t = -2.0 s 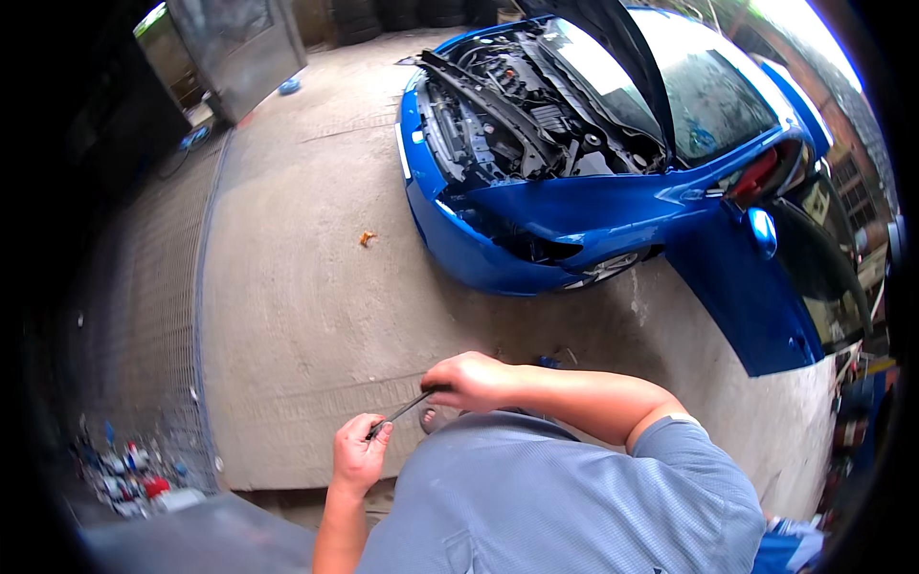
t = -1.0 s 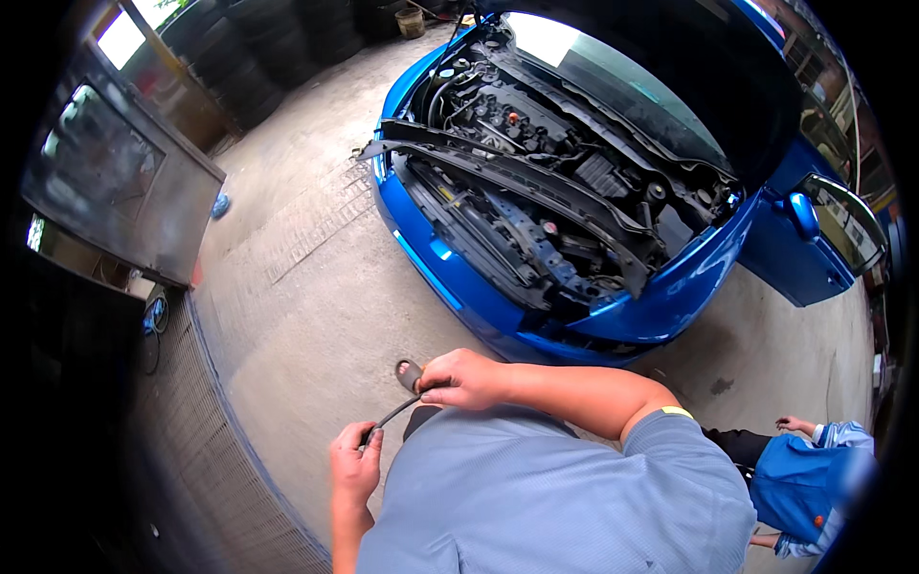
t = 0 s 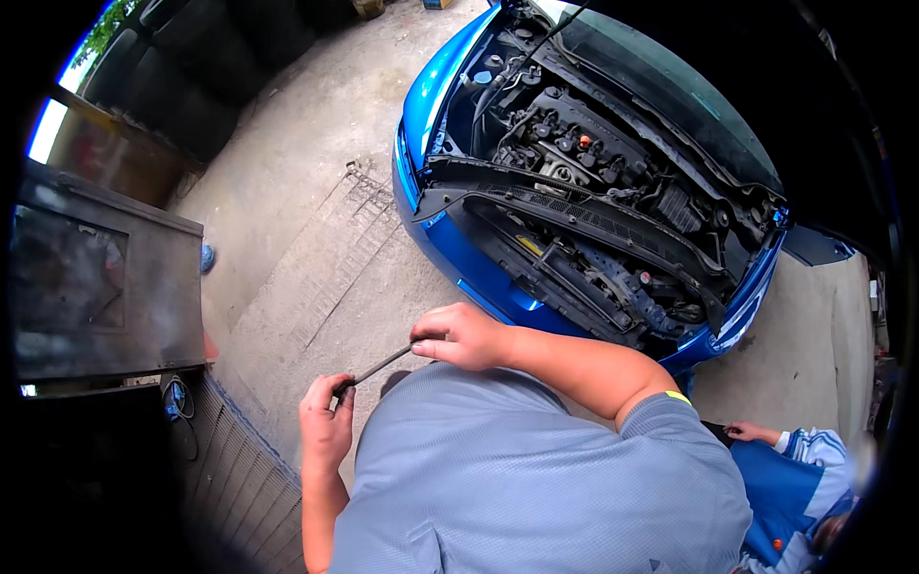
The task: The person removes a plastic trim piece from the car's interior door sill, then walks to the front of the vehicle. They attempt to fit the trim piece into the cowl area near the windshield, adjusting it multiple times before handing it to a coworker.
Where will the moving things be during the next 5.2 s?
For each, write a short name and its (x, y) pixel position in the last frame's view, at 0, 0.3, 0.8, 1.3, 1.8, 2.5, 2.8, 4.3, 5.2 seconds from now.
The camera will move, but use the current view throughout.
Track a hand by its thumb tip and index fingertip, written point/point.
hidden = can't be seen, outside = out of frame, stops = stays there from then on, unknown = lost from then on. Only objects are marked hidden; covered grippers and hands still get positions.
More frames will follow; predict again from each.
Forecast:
thin bent black hose: (373, 370) (337, 307) (332, 220) (370, 168) (404, 157) (402, 135) (394, 133) (380, 148) (361, 132)
left hand: (352, 392)/(348, 381) (319, 324)/(318, 311) (312, 221)/(319, 210) (354, 162)/(358, 160) (395, 148)/(397, 151) (386, 129)/(391, 134) (376, 129)/(382, 133) (369, 139)/(372, 140) (378, 127)/(383, 128)
right hand: (418, 354)/(416, 343) (381, 296)/(382, 288) (381, 239)/(386, 239) (413, 190)/(415, 195) (442, 201)/(442, 206) (423, 170)/(426, 175) (415, 164)/(419, 169) (408, 167)/(413, 174) (576, 353)/(598, 394)

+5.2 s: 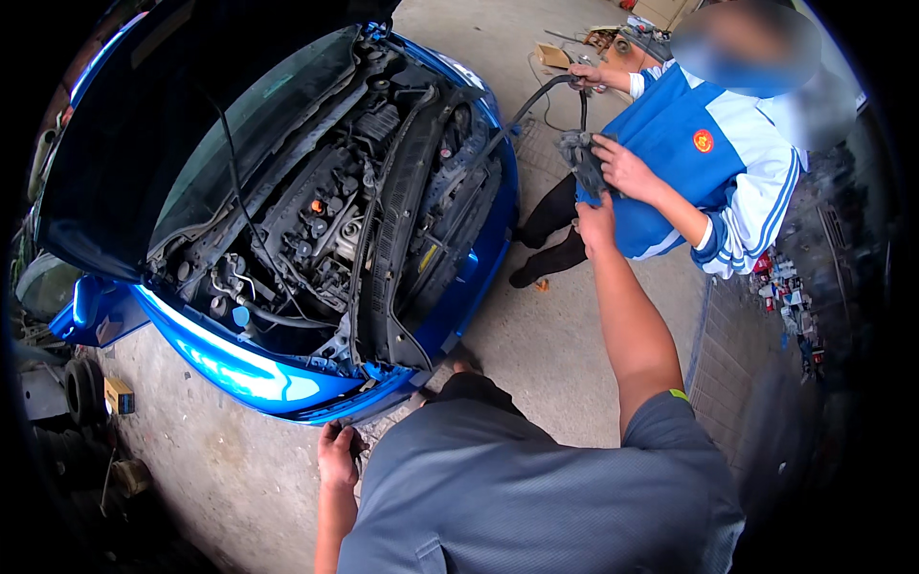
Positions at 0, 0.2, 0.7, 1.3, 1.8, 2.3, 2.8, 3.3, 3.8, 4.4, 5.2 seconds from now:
thin bent black hose: (359, 446) (353, 445) (373, 402) (390, 413) (304, 493) (234, 556) (147, 486) (103, 434) (98, 390) (110, 427) (108, 415)
left hand: (348, 429)/(348, 422) (342, 430)/(343, 426) (367, 411)/(367, 406) (393, 441)/(382, 430) (323, 531)/(315, 526) outside (150, 514)/(155, 515) (98, 451)/(100, 453) (92, 404)/(92, 404) (103, 429)/(104, 437) (101, 392)/(99, 394)
right hand: (578, 204)/(595, 191) (520, 251)/(520, 238) (406, 393)/(401, 380) (431, 366)/(428, 367) (328, 461)/(330, 458) (252, 533)/(254, 524) (146, 460)/(148, 456) (109, 410)/(111, 407) (142, 379)/(148, 377) (166, 389)/(171, 390) (113, 365)/(118, 367)

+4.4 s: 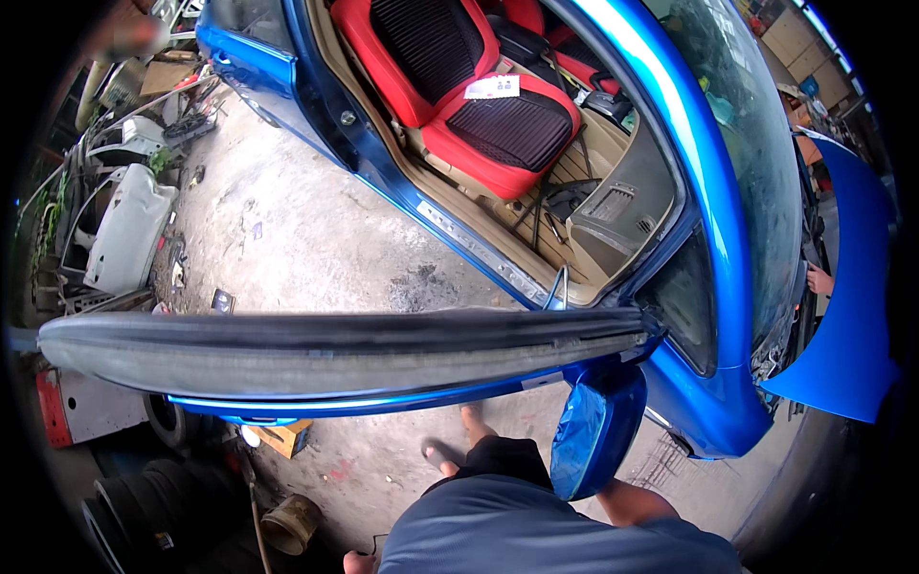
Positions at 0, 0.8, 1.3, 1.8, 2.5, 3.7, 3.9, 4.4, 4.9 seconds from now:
thin bent black hose: (378, 538) (347, 509) (331, 492) (265, 444) (175, 321) (316, 171) (350, 177) (528, 220) (516, 216)
blue front passenger door: (381, 376) (381, 376) (219, 418) (218, 389) (304, 373) (526, 304) stops
left hand: (369, 550)/(362, 555) (323, 477)/(315, 479) (334, 505)/(337, 510) (275, 465)/(279, 466) (173, 339)/(177, 341) (288, 178)/(287, 177) (322, 184)/(315, 180) (502, 201)/(506, 201) (506, 197)/(512, 198)
right hand: (563, 469)/(565, 467) (528, 488)/(531, 486) (183, 480)/(156, 479) (67, 271)/(65, 220) (70, 278)/(98, 238) (316, 162)/(336, 158) (394, 206)/(406, 210) (537, 230)/(544, 243) (569, 224)/(573, 232)

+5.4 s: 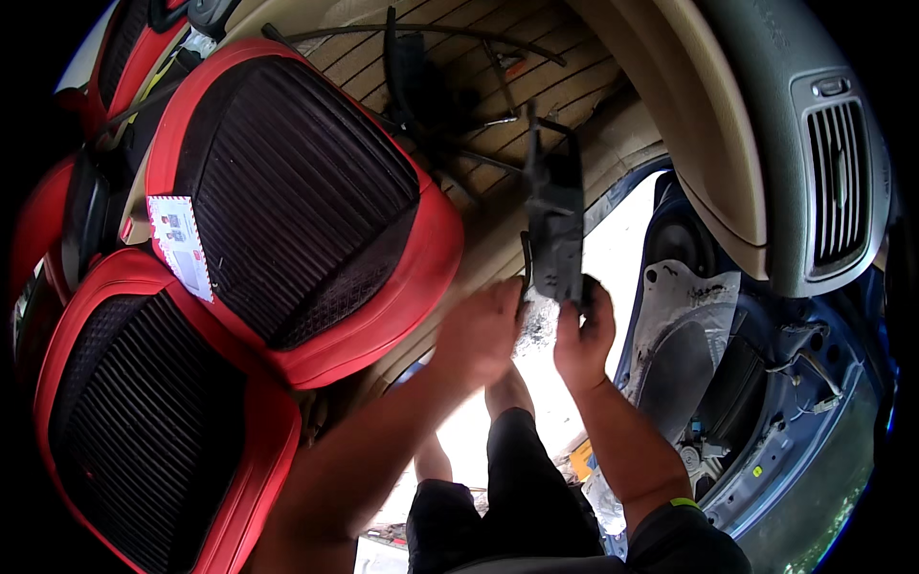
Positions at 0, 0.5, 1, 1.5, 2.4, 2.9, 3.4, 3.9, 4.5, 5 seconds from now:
thin bent black hose: (526, 265) hidden hidden hidden (463, 565) (417, 569) (379, 545) (352, 542) (366, 541) (401, 553)
black plastic trim panel with cutouts: (556, 215) (507, 333) (496, 371) (502, 435) outside outside outside outside outside outside
left hand: (524, 312)/(511, 291) (524, 394)/(493, 391) (471, 433)/(464, 423) (473, 490)/(463, 467) outside/(449, 571) outside/(415, 568) (387, 556)/(372, 543) (366, 554)/(369, 544) (370, 548)/(370, 543) (399, 559)/(400, 554)
right hand: (563, 306)/(575, 282) (493, 434)/(514, 403) (499, 451)/(504, 432) (555, 415)/(552, 397) outside outside (597, 567)/(602, 563) outside/(585, 573) outside outside

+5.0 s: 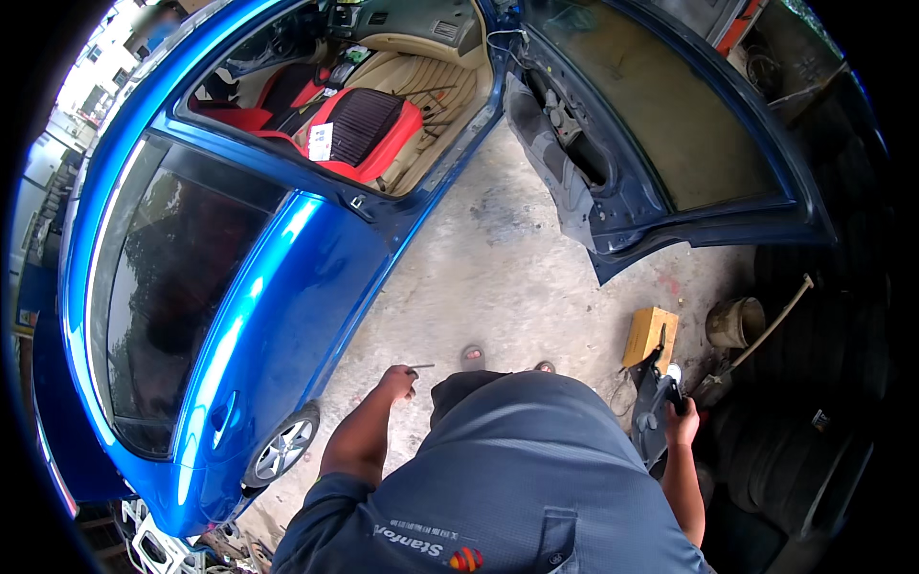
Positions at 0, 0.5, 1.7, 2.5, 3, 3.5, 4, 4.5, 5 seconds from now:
thin bent black hose: (415, 367) (478, 367) hidden hidden (617, 152) (606, 60) (591, 1) outside outside
black plastic trim panel with cutouts: (653, 406) (665, 382) (745, 326) (745, 178) (743, 150) (673, 12) outside outside outside
left hand: (413, 379)/(415, 380) (475, 385)/(474, 381) (553, 320)/(548, 324) (636, 273)/(634, 278) (631, 165)/(625, 166) (621, 102)/(617, 105) (597, 4)/(591, 4) outside outside
right hand: (669, 402)/(678, 401) (680, 379)/(688, 378) (756, 327)/(760, 330) (750, 174)/(755, 176) (749, 152)/(754, 156) (684, 11)/(683, 13) outside outside outside

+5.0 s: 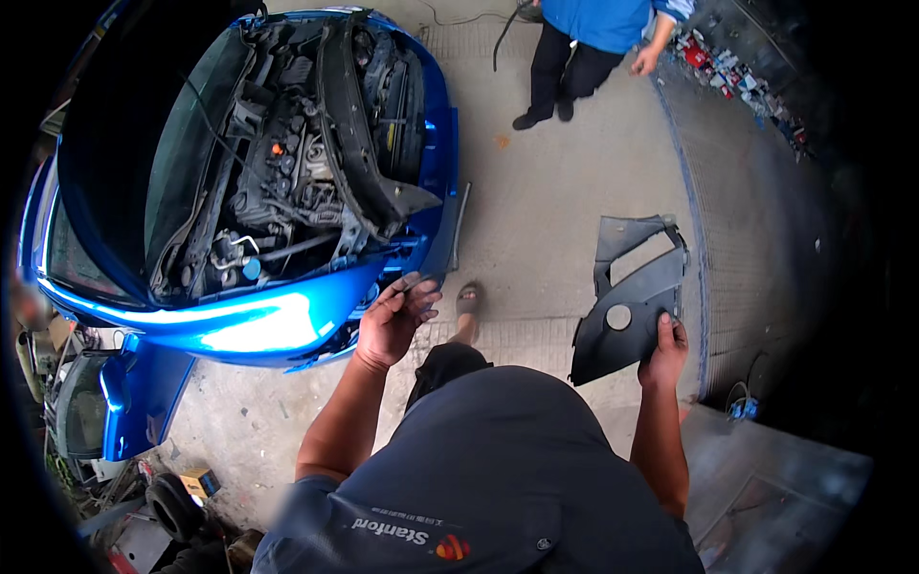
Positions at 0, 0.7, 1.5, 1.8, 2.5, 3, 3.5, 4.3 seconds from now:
thin bent black hose: (451, 267) (499, 218) (421, 208) (389, 191) (361, 162) (371, 156) (372, 169) (354, 183)
black plastic trim panel with cutouts: (633, 298) (623, 155) (498, 59) (472, 56) (402, 71) (391, 78) (388, 84) (357, 95)
left hand: (403, 295)/(422, 274) (470, 223)/(477, 222) (460, 210)/(453, 199) (422, 194)/(418, 190) (391, 142)/(399, 147) (415, 137)/(408, 140) (416, 142)/(406, 140) (393, 149)/(382, 150)
right hand: (667, 317)/(662, 313) (656, 159)/(649, 163) (530, 50)/(529, 54) (506, 47)/(502, 48) (441, 51)/(433, 57) (432, 60)/(422, 66) (424, 76)/(418, 83) (406, 84)/(401, 78)

